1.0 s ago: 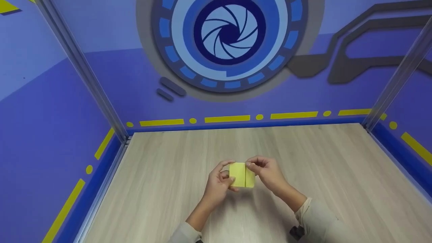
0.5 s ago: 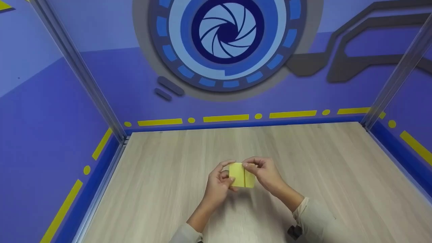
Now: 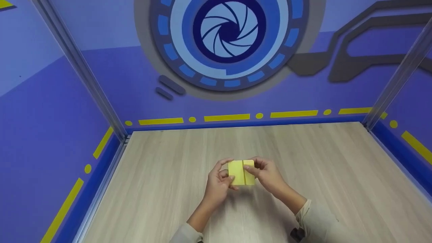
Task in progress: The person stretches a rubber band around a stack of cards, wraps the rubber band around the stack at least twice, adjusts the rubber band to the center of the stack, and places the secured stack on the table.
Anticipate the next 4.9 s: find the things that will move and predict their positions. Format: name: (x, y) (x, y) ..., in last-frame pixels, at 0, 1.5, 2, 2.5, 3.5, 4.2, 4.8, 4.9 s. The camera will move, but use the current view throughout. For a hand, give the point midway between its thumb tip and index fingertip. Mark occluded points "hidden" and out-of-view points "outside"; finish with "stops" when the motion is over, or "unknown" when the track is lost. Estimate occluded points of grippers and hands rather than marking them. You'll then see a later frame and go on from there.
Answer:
yellow card stack with rubber band: (241, 173) (237, 165) (238, 171) (242, 174) (240, 170) (239, 167) (234, 169) (235, 171)
right hand: (246, 169) (242, 180) (247, 168) (246, 165) (246, 174) (244, 179) (244, 177) (245, 175)

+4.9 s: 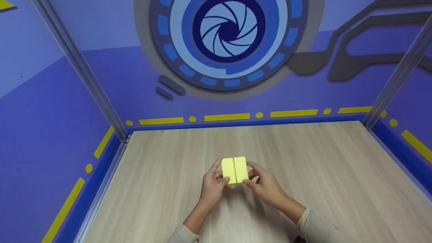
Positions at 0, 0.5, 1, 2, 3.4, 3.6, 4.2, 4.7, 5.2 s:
yellow card stack with rubber band: (235, 170) (239, 177) (242, 181) (239, 166) (238, 163) stops
left hand: (227, 169) (238, 181) (238, 187) (235, 172) (235, 169) stops
right hand: (245, 174) (250, 179) (251, 191) (248, 169) stops

